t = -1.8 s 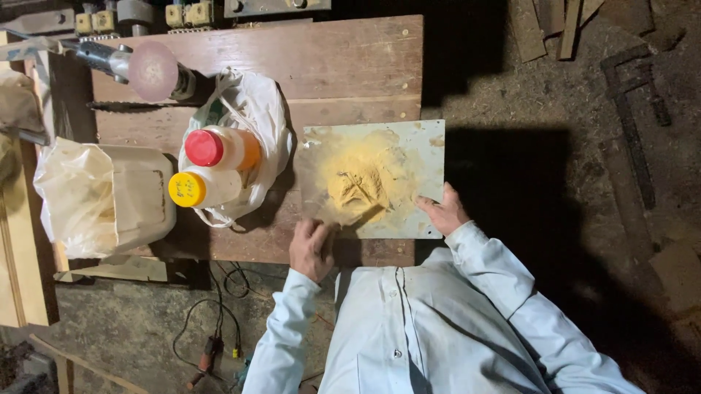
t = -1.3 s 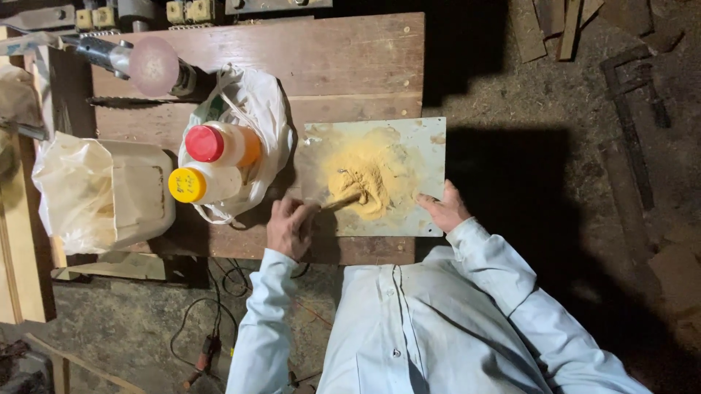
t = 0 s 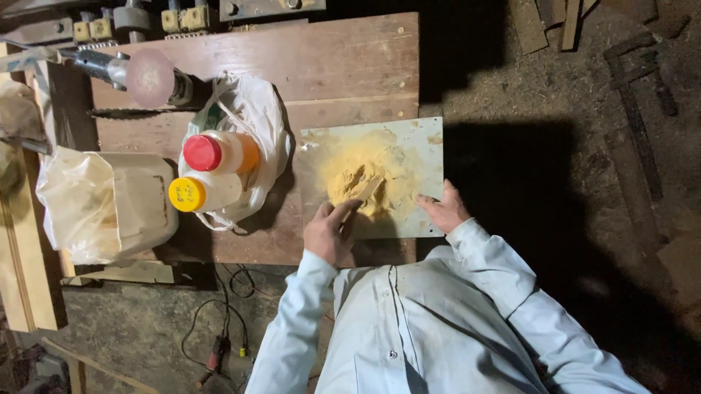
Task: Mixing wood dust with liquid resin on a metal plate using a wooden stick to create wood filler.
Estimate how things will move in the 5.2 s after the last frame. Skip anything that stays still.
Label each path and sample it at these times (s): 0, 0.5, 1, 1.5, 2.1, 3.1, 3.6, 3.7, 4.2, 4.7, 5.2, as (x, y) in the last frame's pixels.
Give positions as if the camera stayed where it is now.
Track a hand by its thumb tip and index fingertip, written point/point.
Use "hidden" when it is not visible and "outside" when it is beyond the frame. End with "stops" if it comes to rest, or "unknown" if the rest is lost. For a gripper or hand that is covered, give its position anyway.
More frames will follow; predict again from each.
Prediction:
wooden mixing stick: (359, 199) (350, 204) (327, 207) (342, 208) (341, 204) (341, 206) (334, 198) (340, 213) (345, 215) (342, 197) (334, 219)
left hand: (353, 219)/(355, 207) (340, 226)/(341, 213) (321, 227)/(324, 217) (331, 230)/(334, 216) (325, 228)/(331, 213) (329, 216)/(334, 210) (327, 216)/(328, 207) (332, 223)/(334, 216) (336, 228)/(337, 219) (334, 213)/(336, 205) (328, 226)/(330, 218)
right hand: (426, 203)/(450, 176) (423, 201)/(450, 176) (423, 202)/(451, 182) (427, 205)/(451, 183) (420, 198)/(452, 180) (415, 192)/(448, 178) (420, 193)/(451, 180) (420, 193)/(450, 179) (418, 200)/(448, 181) (417, 193)/(448, 180) (416, 195)/(438, 182)

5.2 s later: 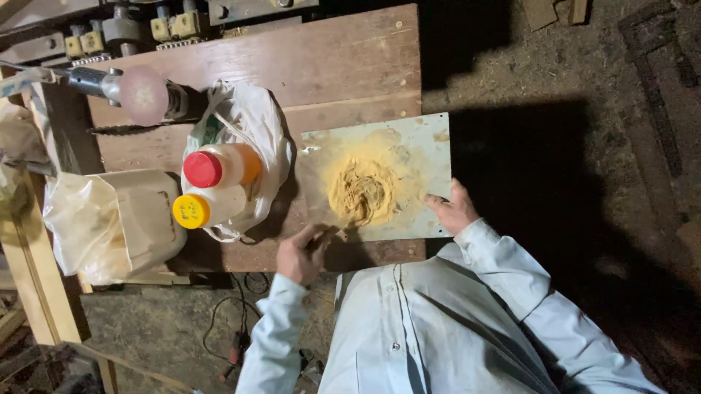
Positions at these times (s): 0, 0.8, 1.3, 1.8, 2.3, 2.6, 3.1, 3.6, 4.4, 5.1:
wooden mixing stick: (337, 227) (343, 204) (345, 201) (350, 207) (340, 224) (339, 222) (342, 196) (329, 205) (331, 202) (331, 209)
left hand: (332, 234)/(333, 226) (334, 218)/(336, 210) (332, 220)/(336, 208) (340, 226)/(343, 217) (329, 235)/(329, 229) (334, 231)/(331, 226) (335, 212)/(334, 207) (321, 217)/(317, 222) stops
right hand: (421, 195)/(445, 180) (426, 195)/(458, 180) (425, 192)/(458, 179) (419, 193)/(452, 178) (423, 190)/(453, 176) (425, 194)/(455, 178) (426, 193)/(456, 169) (417, 199)/(440, 165) (466, 162)/(483, 130) (424, 201)/(452, 181)

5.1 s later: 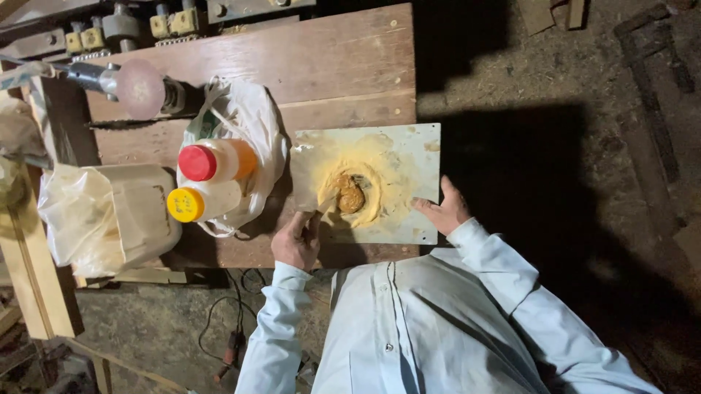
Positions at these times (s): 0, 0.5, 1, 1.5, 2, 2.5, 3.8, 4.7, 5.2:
wooden mixing stick: (324, 207) (325, 229) (338, 215) (312, 225) (329, 205) (320, 232) (332, 222) (313, 204) (334, 216)
left hand: (315, 220)/(314, 221) (319, 238)/(319, 236) (328, 232)/(327, 230) (305, 240)/(306, 245) (328, 222)/(326, 221) (314, 245)/(314, 249) (327, 231)/(323, 231) (307, 220)/(309, 220) (326, 224)/(326, 221)
right hand: (417, 199)/(446, 180) (398, 192)/(431, 177) (402, 193)/(427, 177) (403, 190)/(428, 176) (399, 189)/(433, 171) (400, 183)/(435, 167) (409, 186)/(440, 170) stops

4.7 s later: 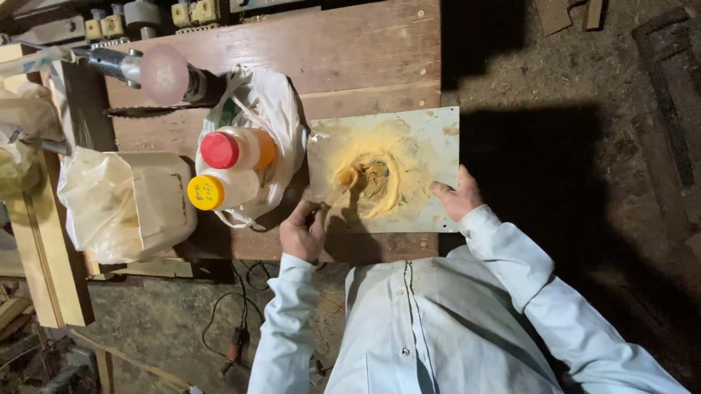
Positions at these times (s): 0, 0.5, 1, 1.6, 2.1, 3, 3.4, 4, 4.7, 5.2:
wooden mixing stick: (331, 196) (352, 208) (356, 187) (351, 192) (328, 188) (337, 191) (332, 219) (345, 208) (327, 187) (338, 197)
left hand: (325, 211)/(326, 211) (343, 216)/(344, 213) (346, 201)/(347, 196) (340, 204)/(340, 199) (326, 205)/(326, 199) (328, 209)/(326, 209) (325, 228)/(323, 228) (337, 216)/(332, 220) (321, 206)/(320, 203) (327, 213)/(329, 208)

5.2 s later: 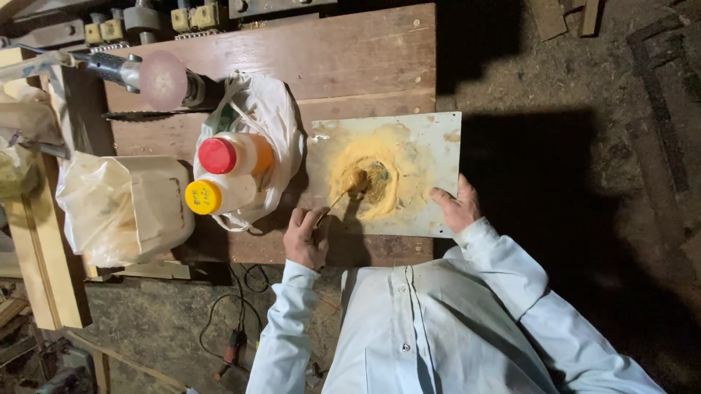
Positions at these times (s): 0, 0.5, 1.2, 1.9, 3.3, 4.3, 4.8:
wooden mixing stick: (335, 201) (330, 207) (322, 207) (325, 186) (335, 220) (336, 204) (341, 220)
left hand: (324, 217)/(326, 212) (317, 228)/(321, 221) (307, 230)/(315, 221) (311, 212)/(320, 195) (319, 245)/(328, 225) (327, 223)/(328, 219) (334, 229)/(336, 226)
right hand: (426, 185)/(454, 170) (428, 189)/(440, 183) (430, 181)/(431, 178) (426, 187)/(450, 165) (422, 191)/(454, 171) (426, 191)/(454, 167) (418, 189)/(449, 170)

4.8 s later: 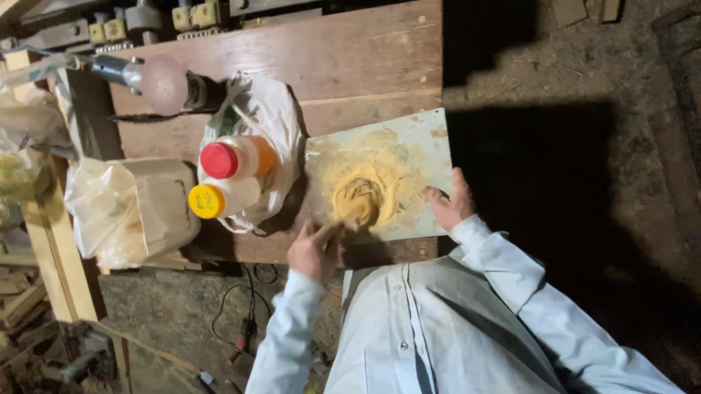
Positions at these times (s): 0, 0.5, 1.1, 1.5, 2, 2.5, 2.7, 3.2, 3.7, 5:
wooden mixing stick: (345, 223) (334, 217) (339, 204) (343, 225) (347, 203) (348, 224) (341, 215) (348, 223) (347, 235) (342, 221)
left hand: (337, 232)/(340, 229) (328, 228)/(330, 226) (330, 222)/(334, 217) (333, 235)/(335, 233) (340, 225)/(343, 220) (339, 237)/(342, 237) (336, 228)/(339, 225) (347, 231)/(349, 227) (340, 248)/(338, 247) (329, 224)/(334, 230)

